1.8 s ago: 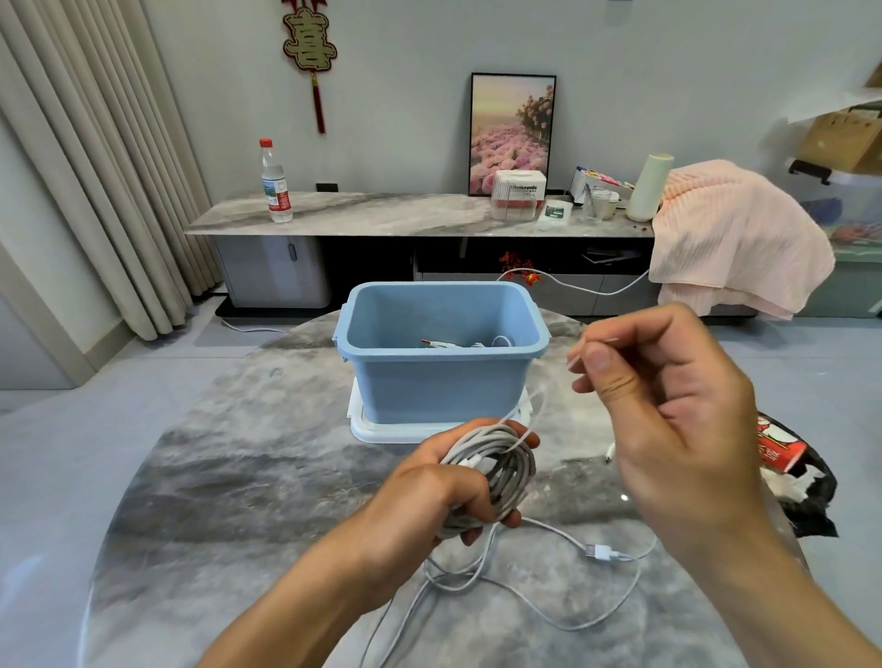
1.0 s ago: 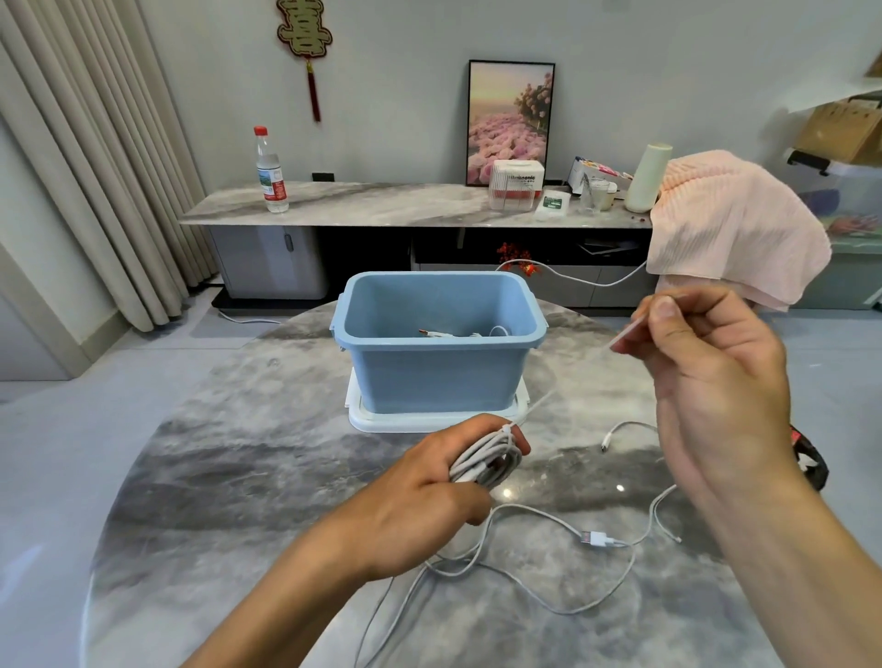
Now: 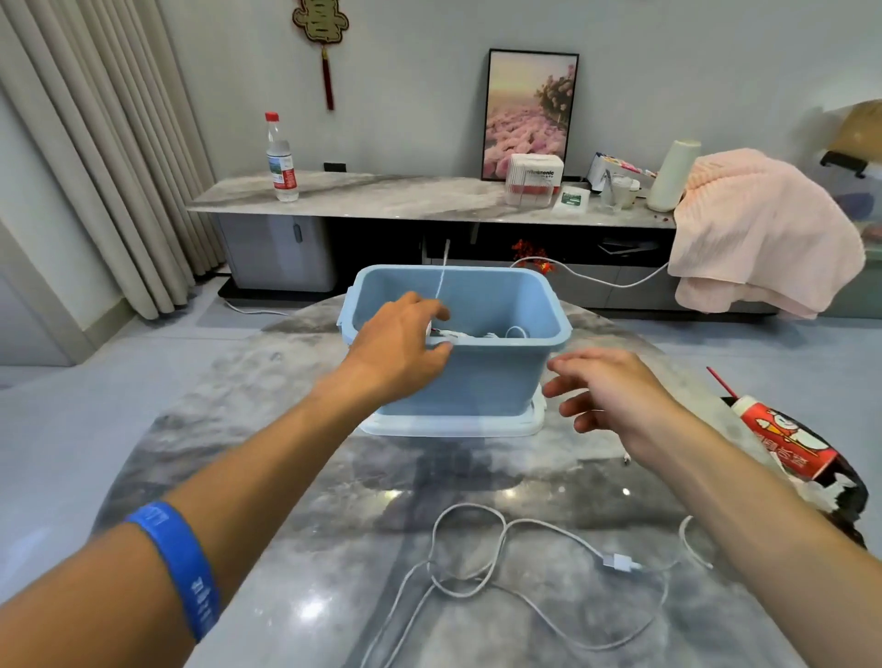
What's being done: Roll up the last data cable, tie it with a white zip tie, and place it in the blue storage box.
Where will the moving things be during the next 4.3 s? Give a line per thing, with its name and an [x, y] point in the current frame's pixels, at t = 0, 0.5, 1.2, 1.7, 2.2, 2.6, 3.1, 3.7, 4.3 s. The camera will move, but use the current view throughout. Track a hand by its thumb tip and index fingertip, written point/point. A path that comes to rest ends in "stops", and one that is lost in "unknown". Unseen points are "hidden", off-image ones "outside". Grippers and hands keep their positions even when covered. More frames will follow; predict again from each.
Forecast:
white USB data cable: [489, 572] [467, 609] [560, 385] [576, 532] [638, 391] [534, 515] [682, 337] [569, 596] [471, 417]
left hand: [452, 352]/[448, 330] [434, 564]/[425, 591] [423, 471]/[420, 477] [457, 459]/[458, 483] [412, 408]/[367, 451] [467, 437]/[421, 460] [456, 419]/[414, 481] [446, 393]/[417, 467] [468, 408]/[443, 453]
right hand: [553, 372]/[546, 374] [483, 573]/[473, 516] [716, 324]/[686, 347] [573, 421]/[559, 362] [694, 368]/[667, 383] [510, 446]/[497, 388] [829, 285]/[812, 299] [476, 408]/[458, 431] [509, 378]/[487, 389]

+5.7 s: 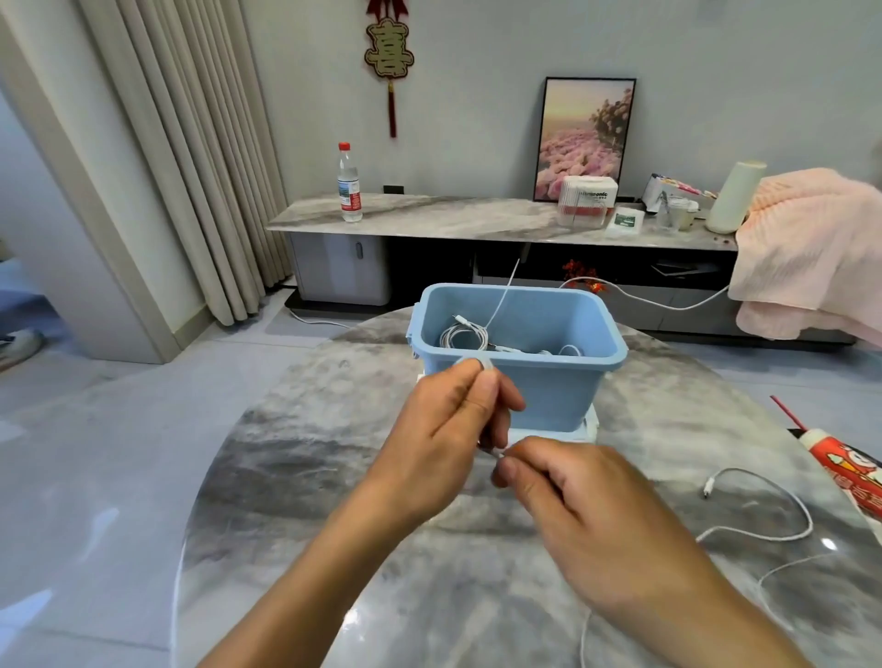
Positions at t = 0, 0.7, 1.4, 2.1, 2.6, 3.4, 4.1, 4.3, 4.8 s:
white USB data cable: [496, 452] [476, 411] [524, 477] [491, 424] [501, 400] [558, 465] [526, 407] [542, 435] [510, 438]
left hand: [488, 369]/[510, 402] [456, 359]/[479, 372] [539, 461]/[524, 505] [487, 380]/[495, 396] [523, 404]/[530, 447] [567, 436]/[585, 502] [537, 422]/[551, 457] [548, 440]/[549, 482] [524, 423]/[480, 474]
right hand: [495, 472]/[496, 498] [490, 462]/[474, 480] [570, 449]/[580, 452] [500, 456]/[489, 480] [558, 464]/[569, 487] [582, 403]/[561, 414] [525, 500]/[520, 525] [538, 504]/[554, 511] [633, 412]/[666, 446]

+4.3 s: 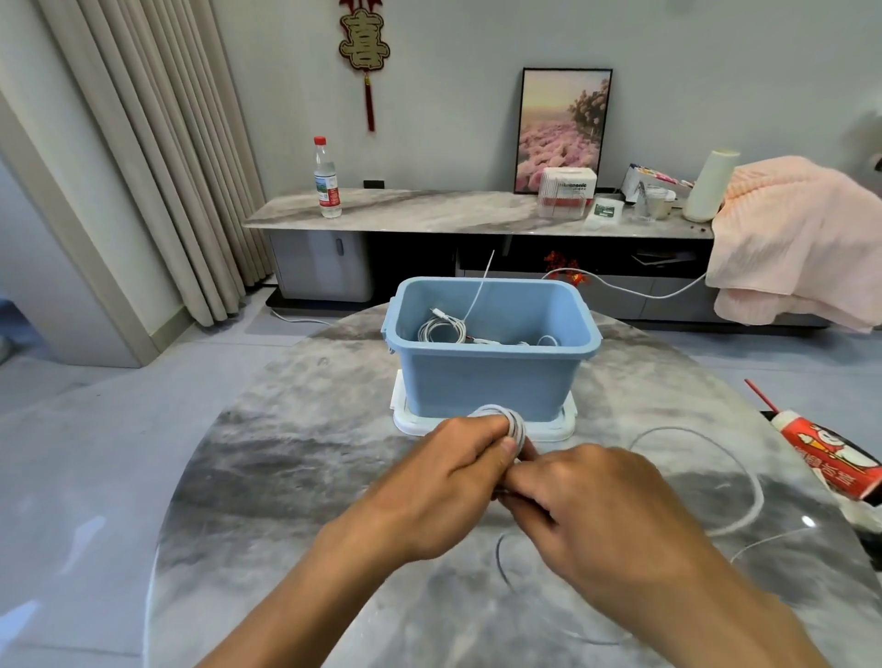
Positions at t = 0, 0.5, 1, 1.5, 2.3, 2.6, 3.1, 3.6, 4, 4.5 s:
white USB data cable: [507, 424] [472, 429] [428, 376] [335, 363] [479, 414] [416, 378] [529, 444] [540, 470] [447, 398] [518, 425]
left hand: [513, 429]/[515, 471] [484, 413]/[440, 465] [420, 339]/[420, 387] [309, 304]/[313, 334] [480, 396]/[482, 426] [421, 341]/[450, 361] [537, 443]/[510, 489] [537, 432]/[530, 488] [431, 358]/[465, 356] [522, 411]/[524, 469]
right hand: [503, 493]/[521, 500] [593, 398]/[630, 431] [466, 451]/[473, 447] [658, 404]/[661, 444] [507, 396]/[503, 431] [450, 471]/[444, 500] [520, 481]/[549, 479] [557, 430]/[588, 430] [473, 464]/[440, 443] [554, 419]/[572, 426]

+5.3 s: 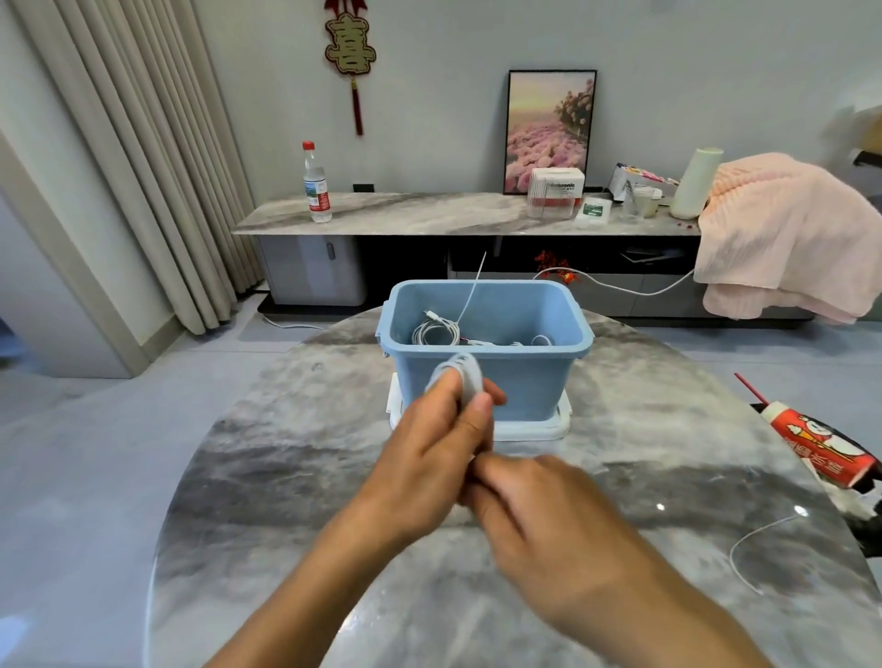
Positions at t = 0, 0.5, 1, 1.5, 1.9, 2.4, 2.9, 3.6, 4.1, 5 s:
white USB data cable: [462, 376] [496, 425] [454, 378] [480, 411] [420, 395] [437, 415] [446, 404] [441, 413] [431, 423] [503, 432]
left hand: [481, 391]/[494, 405] [483, 383]/[490, 443] [471, 387]/[487, 416] [451, 364]/[462, 419] [376, 343]/[396, 371] [410, 357]/[433, 378] [473, 389]/[457, 380] [426, 369]/[425, 408] [407, 357]/[437, 413] [515, 435]/[529, 418]
right hand: [454, 470]/[459, 485] [536, 395]/[543, 425] [441, 492]/[458, 510] [522, 393]/[525, 396] [466, 475]/[458, 435] [464, 443]/[482, 454] [471, 436]/[477, 428] [484, 449]/[483, 453] [455, 472]/[465, 481] [533, 443]/[523, 440]

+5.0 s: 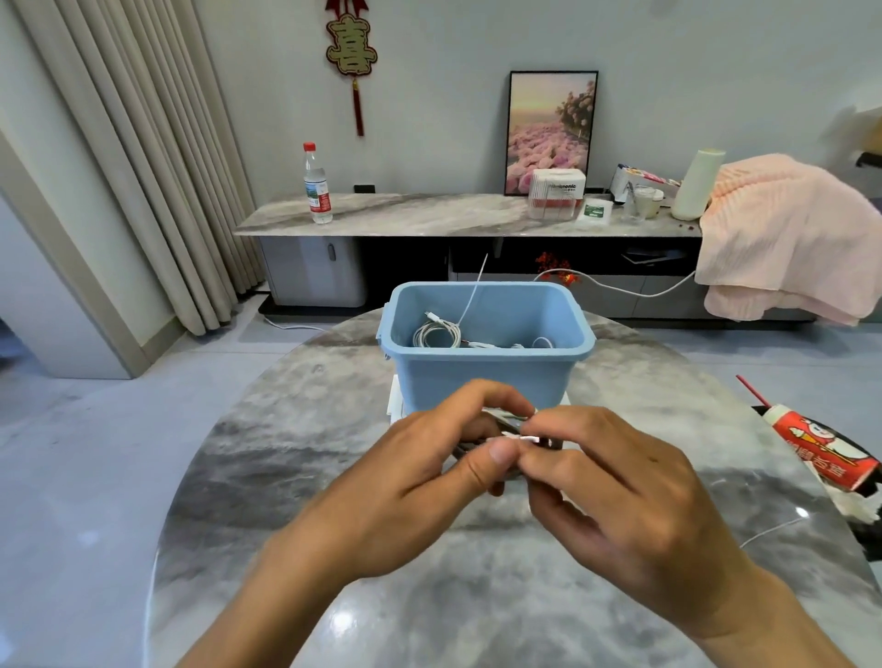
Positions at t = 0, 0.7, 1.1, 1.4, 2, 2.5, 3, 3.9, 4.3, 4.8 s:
white USB data cable: [504, 438] [522, 465] [535, 472] [522, 456] [532, 460] [464, 418] [497, 430] [523, 443] [536, 455] [561, 485]
white zip tie: [757, 536] [757, 536] [757, 536] [757, 536] [788, 524] [619, 452] [553, 494] [557, 393] [573, 407] [584, 426]
left hand: [517, 441]/[531, 424] [519, 446]/[527, 445] [532, 457]/[537, 447] [530, 455]/[533, 449] [517, 438]/[527, 433] [450, 393]/[456, 392] [487, 412]/[494, 407] [524, 437]/[538, 408] [537, 449]/[561, 426] [562, 474]/[594, 442]
right hand: [535, 448]/[525, 446] [543, 459]/[539, 438] [546, 465]/[548, 439] [625, 431]/[625, 404] [751, 561]/[756, 574] [716, 539]/[725, 533] [616, 556]/[629, 553] [556, 471]/[555, 471] [574, 429]/[584, 405] [558, 423]/[547, 402]

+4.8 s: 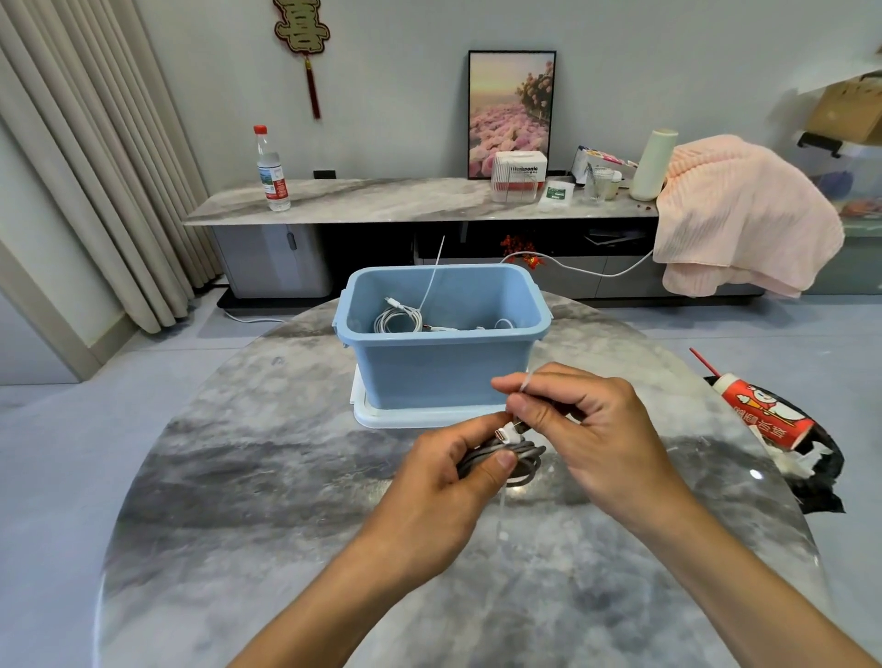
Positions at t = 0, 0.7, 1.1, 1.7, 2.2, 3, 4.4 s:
white USB data cable: [510, 460] [488, 442] [460, 425] [465, 419] stops
white zip tie: [518, 399] [489, 428] [476, 420] [484, 419] [480, 419] [487, 389] [479, 390]
left hand: [511, 450]/[540, 416] [485, 426]/[499, 398] [468, 413]/[475, 367] [460, 405]/[470, 364] stops
right hand: [507, 400]/[495, 380] [517, 439]/[483, 405] [474, 455]/[469, 444] [521, 415]/[500, 417] [512, 410]/[491, 414] stops

